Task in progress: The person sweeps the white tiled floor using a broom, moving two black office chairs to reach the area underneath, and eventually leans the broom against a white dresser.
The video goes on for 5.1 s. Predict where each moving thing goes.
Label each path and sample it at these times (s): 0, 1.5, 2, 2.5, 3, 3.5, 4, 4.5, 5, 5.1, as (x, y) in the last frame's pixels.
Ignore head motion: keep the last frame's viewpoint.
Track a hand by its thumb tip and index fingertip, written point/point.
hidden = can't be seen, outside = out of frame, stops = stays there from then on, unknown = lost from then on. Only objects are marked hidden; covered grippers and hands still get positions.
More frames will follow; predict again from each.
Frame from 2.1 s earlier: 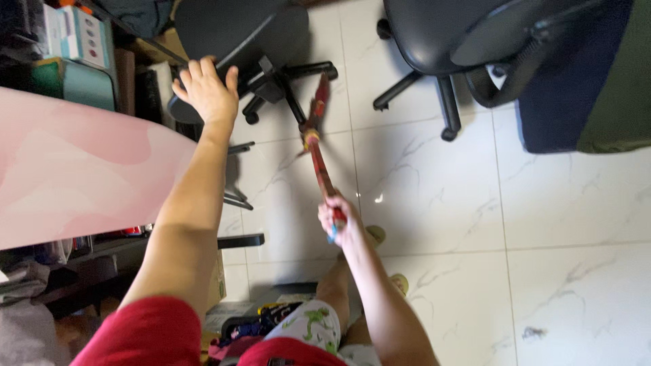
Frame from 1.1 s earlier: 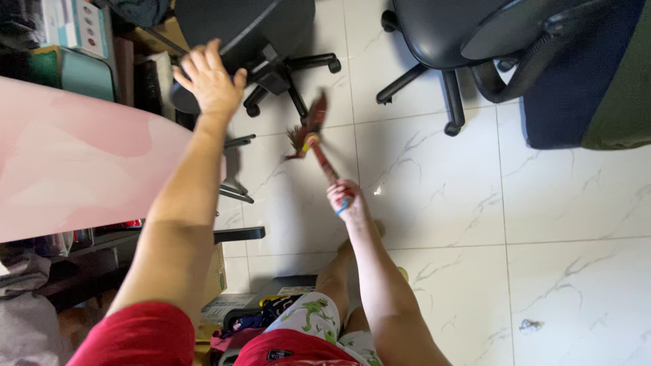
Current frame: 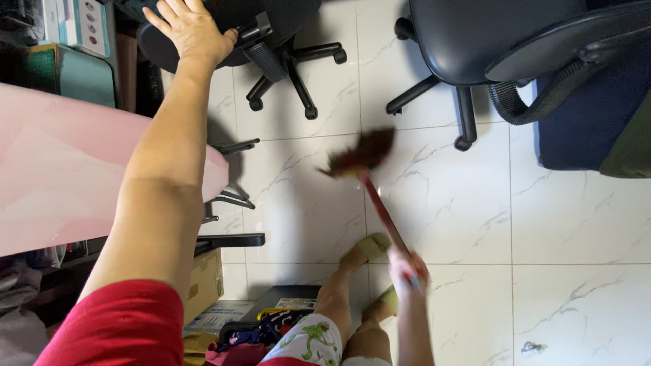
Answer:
red broom: (367, 183) (463, 198) (516, 341) (489, 309) (568, 363) (625, 325) outside outside outside outside
left hand: (232, 33)/outside (374, 296)/(379, 276) (395, 327)/(397, 307) (389, 308)/(394, 289) (462, 358)/(453, 337) (550, 331)/(537, 308) outside/(578, 353) outside outside outside
right hand: (414, 257)/(405, 247) (478, 256)/(475, 259) outside outside outside outside outside outside outside outside

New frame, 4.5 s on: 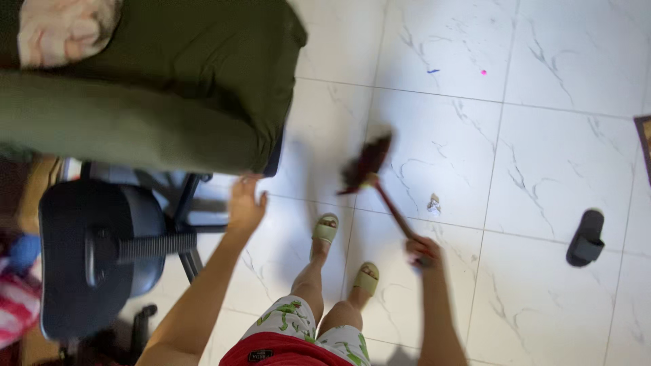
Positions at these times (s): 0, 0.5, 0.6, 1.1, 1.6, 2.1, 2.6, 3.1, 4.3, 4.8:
red broom: (377, 186) (337, 135) (333, 126) (408, 126) (420, 59) (422, 9) outside outside outside outside
left hand: (263, 194)/(260, 176) (201, 129)/(197, 117) (212, 124)/(208, 111) (353, 171)/(355, 162) (459, 109)/(446, 115) (433, 104)/(421, 95) (463, 31)/(453, 32) outside outside outside
right hand: (414, 230)/(414, 236) (357, 185)/(352, 187) (360, 163)/(359, 168) (393, 179)/(390, 183) (453, 108)/(444, 107) (438, 77)/(425, 74) (458, 29)/(451, 31) outside outside outside

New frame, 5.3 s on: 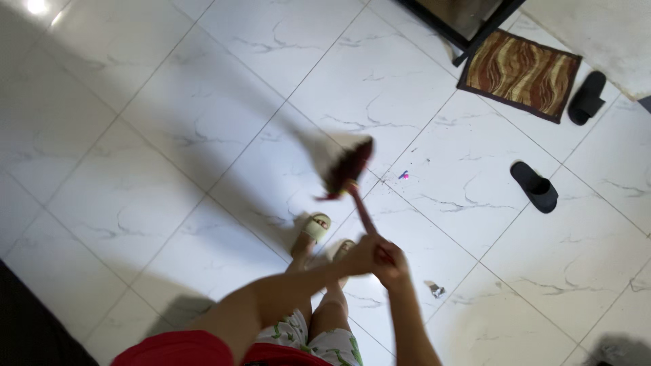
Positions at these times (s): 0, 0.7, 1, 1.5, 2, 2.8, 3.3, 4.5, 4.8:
red broom: (354, 193) (322, 107) (384, 97) (404, 143) (430, 94) outside (414, 14) (457, 68) (473, 113)
left hand: (388, 267)/(384, 243) (361, 164)/(350, 136) (406, 173)/(402, 156) (391, 244)/(400, 200) (456, 160)/(449, 148) outside (378, 59)/(394, 44) (410, 128)/(403, 129) (431, 148)/(424, 153)
right hand: (379, 256)/(375, 247) (347, 143)/(346, 146) (403, 160)/(402, 161) (394, 216)/(392, 204) (447, 146)/(445, 151) outside (387, 65)/(384, 63) (407, 111)/(411, 117) (434, 130)/(433, 130)

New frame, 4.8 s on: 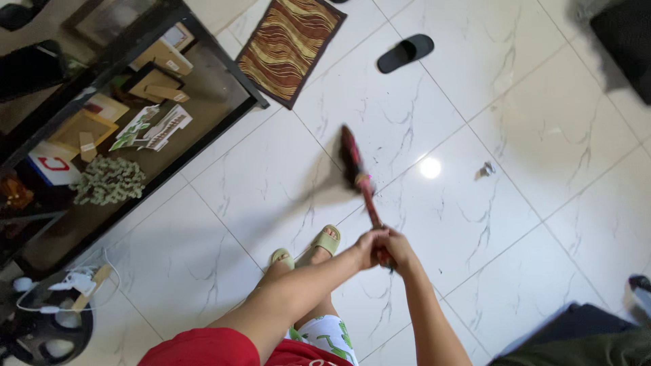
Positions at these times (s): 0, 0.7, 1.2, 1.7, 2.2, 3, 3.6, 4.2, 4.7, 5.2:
red broom: (364, 189) (422, 286) (424, 220) (409, 314) (458, 268) (540, 222) (556, 184) (545, 175) (598, 113) (632, 92)
left hand: (387, 230)/(391, 239) (357, 279)/(357, 271) (372, 257)/(370, 248) (360, 250)/(356, 243) (389, 270)/(384, 262) (491, 275)/(487, 263) (510, 241)/(496, 232) (511, 198)/(511, 209) (569, 189)/(556, 187) (568, 127)/(550, 127)
right hand: (378, 239)/(376, 235) (408, 300)/(399, 304) (408, 310)/(412, 296) (386, 315)/(388, 320) (422, 344)/(432, 330) (533, 291)/(529, 269) (521, 208)/(523, 201) (518, 197)/(515, 191) (625, 195)/(607, 178) (606, 133)/(604, 131)

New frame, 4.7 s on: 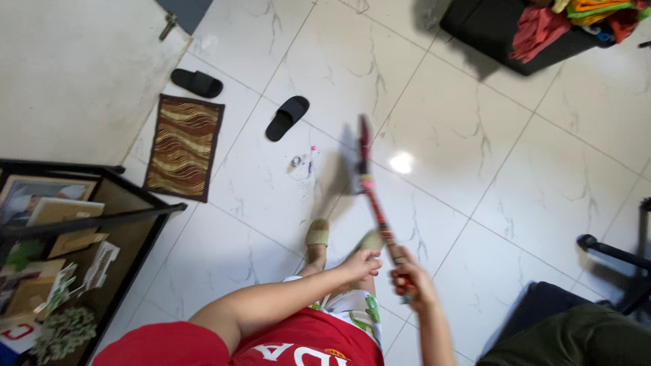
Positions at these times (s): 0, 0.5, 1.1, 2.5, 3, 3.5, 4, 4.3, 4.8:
red broom: (369, 193) (421, 141) (526, 90) outside outside outside outside outside outside
left hand: (379, 259)/(379, 253) (372, 196)/(367, 192) (439, 162)/(433, 161) (377, 48)/(375, 50) (392, 22)/(390, 26) outside outside outside outside
right hand: (399, 269)/(399, 245) (412, 184)/(409, 184) (537, 144)/(535, 131) (412, 27)/(408, 17) outside outside outside outside outside

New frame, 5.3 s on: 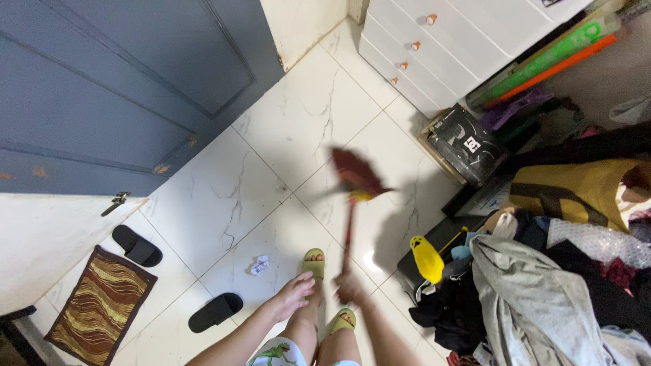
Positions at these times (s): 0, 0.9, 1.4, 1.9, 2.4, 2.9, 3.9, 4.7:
red broom: (353, 201) (362, 140) (392, 87) (307, 136) (315, 28) (327, 2) (283, 52) outside
left hand: (315, 280)/(313, 274) (346, 206)/(346, 209) (379, 170)/(382, 170) (338, 172)/(345, 180) (365, 99)/(360, 100) (302, 125)/(300, 134) (306, 97)/(305, 108) outside
right hand: (341, 273)/(344, 257) (351, 215)/(354, 199) (413, 150)/(409, 128) (342, 185)/(337, 180) (390, 86)/(385, 74) (381, 37)/(374, 25) (342, 76)/(341, 69) outside/(285, 1)

